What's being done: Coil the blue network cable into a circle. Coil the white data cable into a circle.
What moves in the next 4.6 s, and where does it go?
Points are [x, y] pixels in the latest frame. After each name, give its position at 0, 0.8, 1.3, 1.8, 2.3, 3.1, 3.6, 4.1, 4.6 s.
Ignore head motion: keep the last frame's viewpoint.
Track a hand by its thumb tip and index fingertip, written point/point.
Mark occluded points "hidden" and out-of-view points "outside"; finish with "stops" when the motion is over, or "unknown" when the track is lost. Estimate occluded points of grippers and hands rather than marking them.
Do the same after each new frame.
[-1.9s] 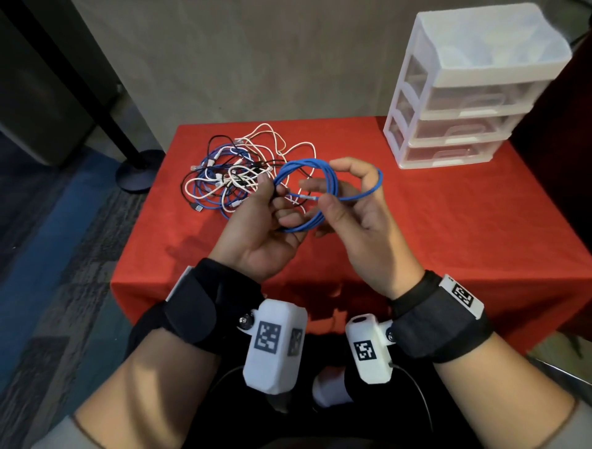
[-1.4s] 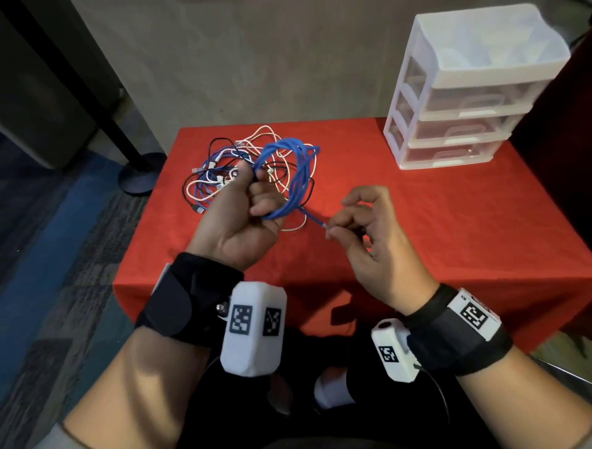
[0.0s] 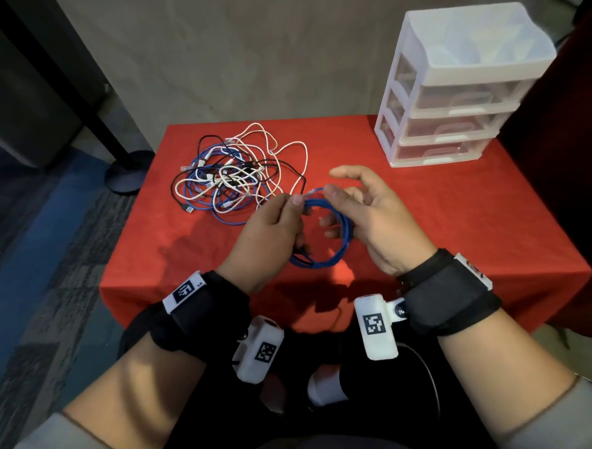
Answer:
coiled blue network cable: [320, 232] [326, 224] [323, 229] [318, 224] [308, 222] [317, 227] [304, 215] [283, 235] [155, 238]
left hand: [299, 196]/[308, 215] [264, 197]/[272, 202] [284, 203]/[303, 209] [308, 213]/[321, 208] [286, 196]/[280, 188] [296, 197]/[304, 184] [282, 188]/[285, 176] [256, 209]/[274, 219] [143, 223]/[150, 234]
right hand: [327, 191]/[329, 178] [342, 197]/[335, 203] [338, 200]/[333, 207] [333, 200]/[323, 192] [339, 192]/[344, 190] [327, 215]/[316, 195] [324, 197]/[328, 179] [306, 198]/[299, 192] [269, 246]/[269, 236]

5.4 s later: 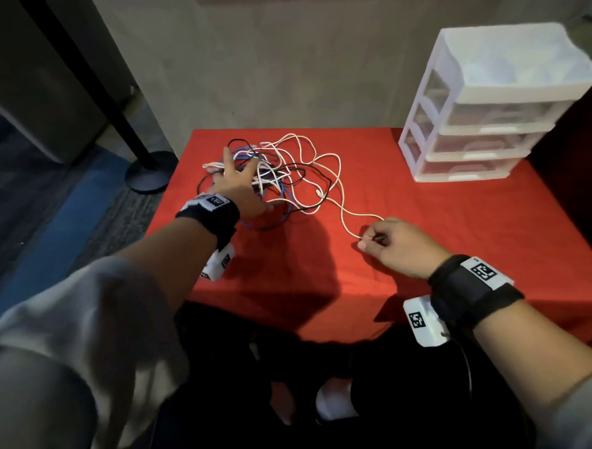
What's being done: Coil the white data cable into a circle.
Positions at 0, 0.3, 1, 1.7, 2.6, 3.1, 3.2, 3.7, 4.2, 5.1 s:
cream-white data cable: [339, 199] [343, 196] [385, 201] [417, 148] [362, 200] [351, 241] [346, 241] [353, 238] [356, 245] [350, 253]
tangled bunch of blue, black and white cables: [270, 176] [280, 175] [328, 173] [316, 191] stops
left hand: [279, 210]/[260, 165] [264, 170]/[259, 169] [367, 181]/[354, 183] [367, 152]/[366, 139] [319, 207]/[322, 224] [322, 185]/[328, 200] [326, 191]/[334, 207] [347, 213]/[359, 240] [335, 244]/[359, 238] [337, 214]/[350, 234]
right hand: [358, 244]/[366, 248] [358, 241]/[367, 247] [411, 190]/[418, 182] [462, 107]/[460, 115] [391, 198]/[394, 210] [344, 265]/[349, 268] [342, 270]/[346, 275] [363, 239]/[361, 221] [359, 224]/[364, 230] [343, 228]/[347, 230]

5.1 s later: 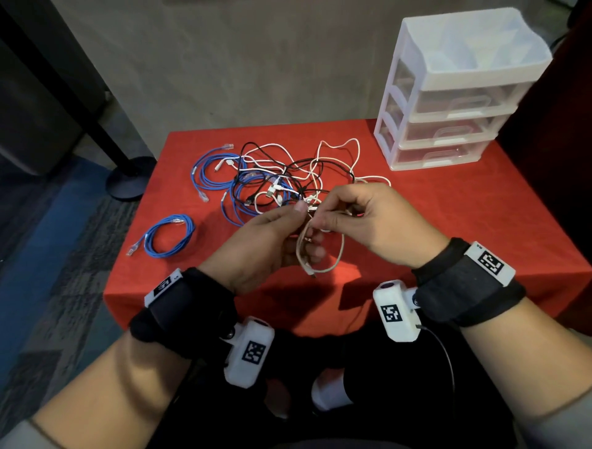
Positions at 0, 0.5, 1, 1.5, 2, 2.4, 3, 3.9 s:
cream-white data cable: [320, 243] [294, 227] [298, 210] [297, 143] [235, 106] [281, 166] [293, 189] [312, 199]
left hand: [308, 205]/[323, 224] [277, 201]/[273, 205] [292, 177]/[299, 186] [257, 111]/[257, 139] [160, 90]/[172, 109] [237, 153]/[243, 168] [284, 169]/[285, 172] [298, 185]/[308, 208]
right hand: [315, 219]/[319, 221] [336, 205]/[356, 218] [317, 230]/[310, 229] [364, 192]/[365, 199] [397, 156]/[387, 168] [397, 135]/[379, 132] [307, 167]/[311, 186] [304, 183]/[323, 192]

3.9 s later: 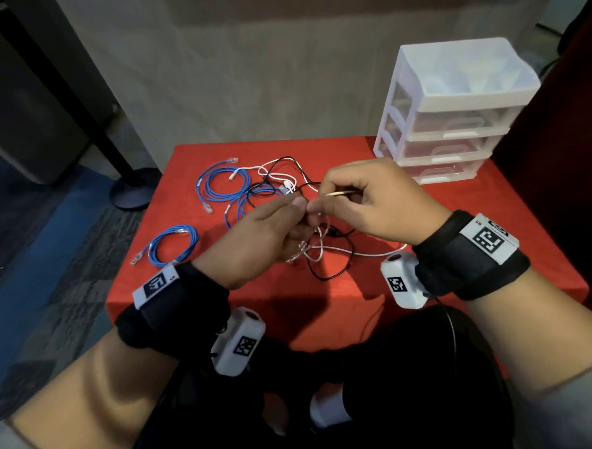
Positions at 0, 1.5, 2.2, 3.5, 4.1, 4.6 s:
cream-white data cable: [314, 213] [229, 186] [321, 234] [319, 232] [305, 244] [311, 229]
left hand: [301, 199]/[310, 222] [208, 169]/[221, 166] [309, 205]/[336, 238] [301, 197]/[303, 215] [304, 211]/[300, 231] [300, 194]/[308, 204]
right hand: [307, 198]/[325, 206] [334, 251]/[334, 263] [320, 197]/[314, 206] [310, 235]/[317, 221] [346, 215]/[353, 214] [328, 221]/[321, 228]

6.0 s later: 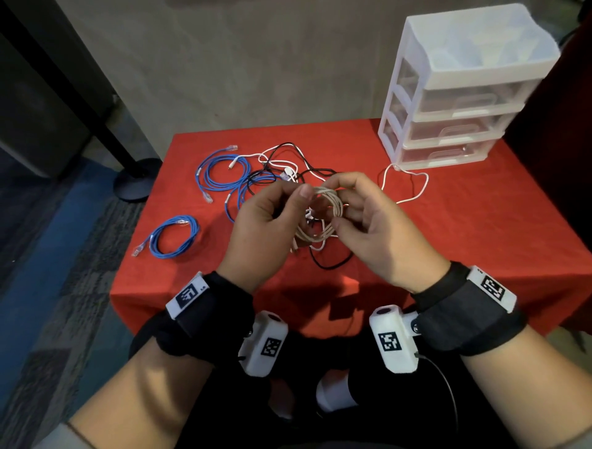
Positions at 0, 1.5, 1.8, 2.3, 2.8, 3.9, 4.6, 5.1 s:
cream-white data cable: [317, 216] hidden [165, 225] stops
white data cable: [404, 183] [404, 183] [395, 200] [435, 210] [383, 217] hidden [378, 108] [326, 184]
left hand: [303, 190]/[311, 199] [206, 217]/[206, 210] [339, 267]/[344, 255] [283, 226]/[278, 224] [319, 215]/[331, 224] [354, 225]/[356, 222] outside/[342, 14] [235, 123]/[246, 126]
right hand: [334, 224]/[323, 193] [357, 249]/[347, 231] [360, 251]/[361, 222] [423, 198]/[434, 212] [384, 207]/[405, 213] [325, 303]/[327, 302] [385, 175]/[383, 181] [396, 227]/[397, 241]

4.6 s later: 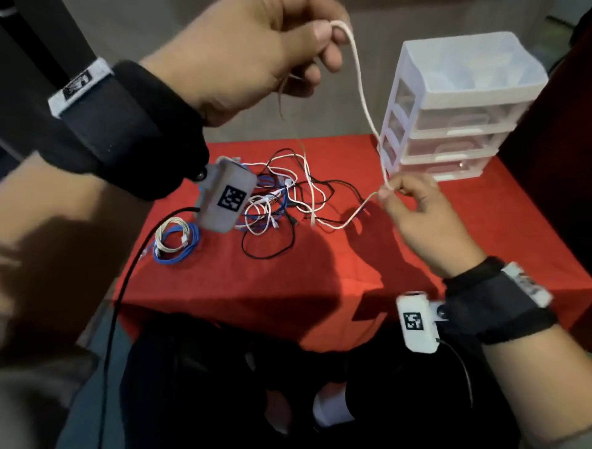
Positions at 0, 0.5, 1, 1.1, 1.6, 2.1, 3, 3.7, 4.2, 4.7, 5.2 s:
white data cable: [370, 130] [323, 199] [343, 267] [342, 272] [356, 218] [306, 230] [333, 237] [332, 243] [324, 242] [320, 250] [314, 237]
left hand: [324, 30]/[341, 44] [239, 136]/[250, 140] [253, 155]/[262, 163] [282, 160]/[290, 158] [336, 178]/[336, 207] [265, 145]/[268, 159] [323, 238]/[345, 229] [311, 235]/[315, 238] [302, 237]/[307, 238] [309, 221]/[320, 241] [296, 213]/[301, 233]
right hand: [382, 189]/[380, 194] [393, 239]/[394, 253] [436, 229]/[429, 231] [436, 226]/[407, 205] [389, 188]/[372, 175] [313, 252]/[307, 264] [334, 208]/[337, 217] [326, 214]/[334, 224] [320, 219]/[325, 226] [322, 222]/[325, 226] [337, 195]/[341, 203]

